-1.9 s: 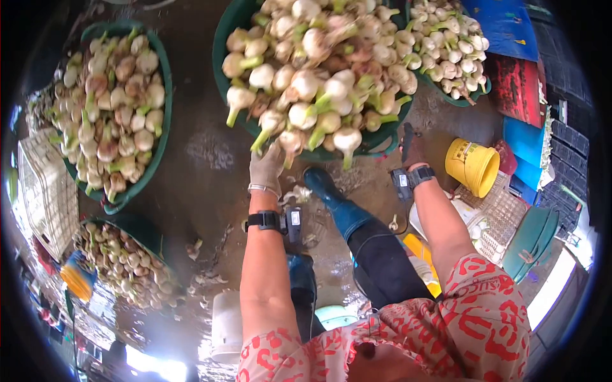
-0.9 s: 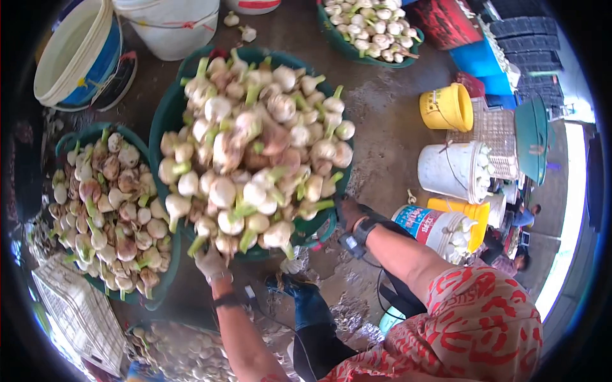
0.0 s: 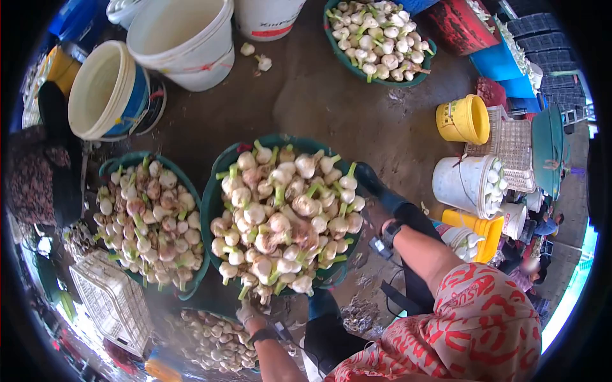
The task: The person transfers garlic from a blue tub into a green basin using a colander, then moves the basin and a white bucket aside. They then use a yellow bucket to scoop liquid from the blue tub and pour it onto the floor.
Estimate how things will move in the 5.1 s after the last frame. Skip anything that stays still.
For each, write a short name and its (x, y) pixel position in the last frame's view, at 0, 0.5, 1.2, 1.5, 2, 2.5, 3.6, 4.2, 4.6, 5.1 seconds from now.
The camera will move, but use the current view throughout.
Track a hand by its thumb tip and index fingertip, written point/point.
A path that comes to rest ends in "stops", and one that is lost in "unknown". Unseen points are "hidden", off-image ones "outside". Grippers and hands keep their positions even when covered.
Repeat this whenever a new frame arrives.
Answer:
green basin of garlic with red-marked handle: (380, 41) (380, 41) (380, 41) (380, 41) (380, 41) (380, 41) (369, 47) (371, 64) (369, 72) (369, 48)
garlic bulb with green stem: (264, 63) (264, 63) (260, 64) (270, 61) (288, 57) (256, 55) hidden hidden hidden hidden
garlic bulb with short stem: hidden hidden hidden hidden hidden hidden (351, 81) (352, 65) (353, 53) hidden
left hand: (245, 297)/(244, 299) (273, 183)/(230, 184) (274, 187)/(230, 188) (273, 188)/(231, 192) (270, 191)/(227, 188) (271, 190)/(228, 189) (375, 77)/(365, 79) (317, 111)/(305, 112) (360, 48)/(346, 45) (346, 55)/(342, 60)
right hand: (361, 208)/(361, 209) (353, 81)/(355, 80) (258, 74)/(255, 67) (246, 51)/(246, 50) (281, 47)/(280, 54) (253, 52)/(250, 49) (418, 37)/(414, 33) (411, 35)/(408, 32) (415, 36)/(414, 37) (417, 35)/(413, 29)

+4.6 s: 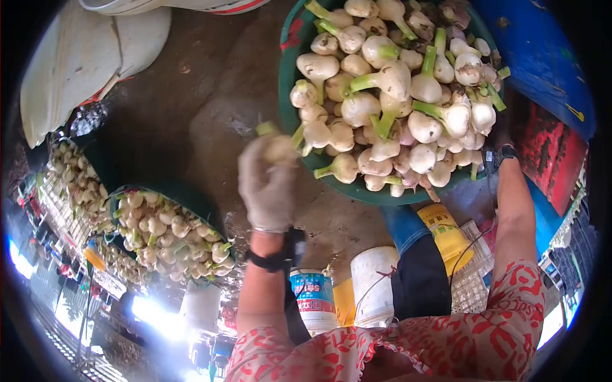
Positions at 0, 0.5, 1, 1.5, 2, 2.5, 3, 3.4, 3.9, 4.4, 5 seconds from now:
green basin of garlic with red-marked handle: (394, 95) (398, 87) (304, 110) (252, 128) (271, 132) stops
left hand: (286, 158)/(264, 136) (297, 114)/(288, 119) (188, 134)/(188, 134) (173, 184)/(167, 175) outside outside outside outside outside outside outside
right hand: (488, 114)/(488, 113) (487, 127)/(492, 113) (412, 162)/(407, 158) (395, 180)/(398, 178) (563, 115)/(571, 97) (567, 191)/(569, 172) unknown

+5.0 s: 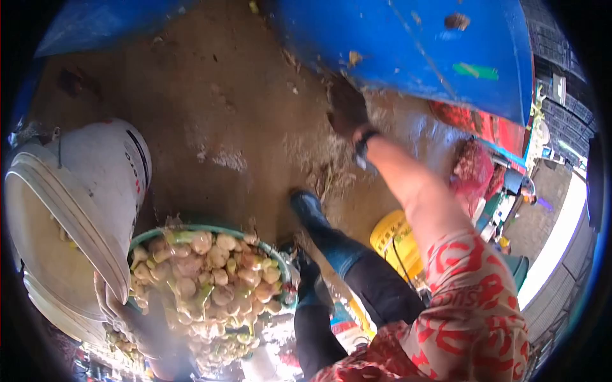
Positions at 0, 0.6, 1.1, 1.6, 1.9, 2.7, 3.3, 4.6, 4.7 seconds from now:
yellow bucket with printed characters: (397, 244) (397, 244) (397, 244) (409, 247) (450, 235) hidden outside outside outside
left hand: (147, 294)/(106, 277) (147, 290)/(107, 279) (136, 286)/(94, 280) (164, 291)/(103, 286) (331, 310)/(287, 290) unknown
right hand: (325, 110)/(329, 82) (334, 222)/(330, 206) (361, 196)/(372, 181) (406, 252)/(413, 249) (478, 274)/(473, 269) unknown

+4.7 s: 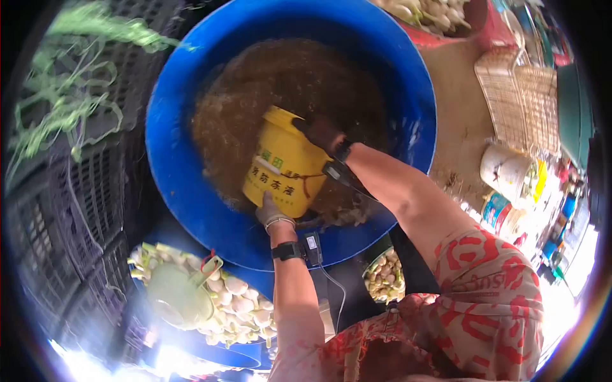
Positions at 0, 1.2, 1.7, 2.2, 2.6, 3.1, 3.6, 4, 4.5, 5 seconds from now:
yellow bucket with printed characters: (287, 164) (372, 178) (492, 205) (463, 207) (476, 207) (501, 185) (477, 169) (473, 166) (474, 169) (485, 179)
left hand: (268, 186)/(271, 186) (253, 290)/(269, 264) (392, 307)/(387, 275) (455, 195)/(443, 190) (491, 209)/(482, 199) (515, 212)/(522, 196) (485, 159)/(482, 148) (494, 161)/(492, 153) (496, 160)/(493, 153) (493, 174)/(493, 166)
right hand: (295, 123)/(298, 115) (423, 330)/(426, 321) (526, 333)/(531, 324) (492, 219)/(485, 219) (479, 224)/(472, 221) (495, 207)/(488, 201) (489, 185)/(486, 183) (489, 197)/(491, 197) (483, 223)/(483, 221) (500, 223)/(502, 217)

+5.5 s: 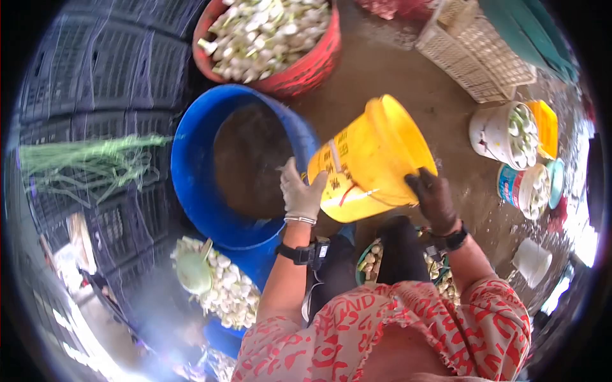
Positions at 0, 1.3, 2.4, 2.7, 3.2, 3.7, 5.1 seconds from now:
yellow bucket with printed characters: (371, 160) (261, 154) (366, 167) (452, 179) (477, 191) (442, 158) (260, 146)
left hand: (325, 176)/(295, 161) (248, 173)/(257, 169) (281, 188)/(304, 177) (404, 151)/(407, 157) (469, 200)/(465, 184) (398, 185)/(382, 153) (246, 169)/(255, 164)
right hand: (406, 182)/(409, 183) (250, 150)/(257, 149) (348, 246)/(349, 238) (462, 193)/(460, 194) (494, 209)/(486, 207) (482, 193)/(471, 191) (250, 139)/(258, 138)

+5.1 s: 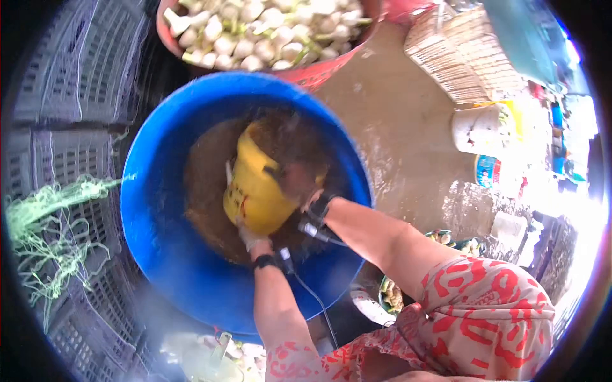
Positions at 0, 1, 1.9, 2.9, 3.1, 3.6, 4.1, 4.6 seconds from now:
yellow bucket with printed characters: (268, 179) (455, 232) (495, 184) (259, 244) (273, 222) (249, 240) (259, 204) (233, 223)
left hand: (241, 216)/(248, 205) (348, 306)/(343, 273) (509, 199)/(502, 179) (262, 286)/(249, 291) (274, 244)/(264, 248) (265, 261)/(266, 252) (267, 234)/(273, 224) (243, 248)/(241, 258)
right hand: (268, 170)/(275, 167) (510, 322)/(512, 311) (490, 204)/(488, 202) (274, 193)/(277, 196) (277, 172)/(275, 166) (219, 214)/(219, 203) (224, 188)/(232, 178) (231, 184)/(234, 179)

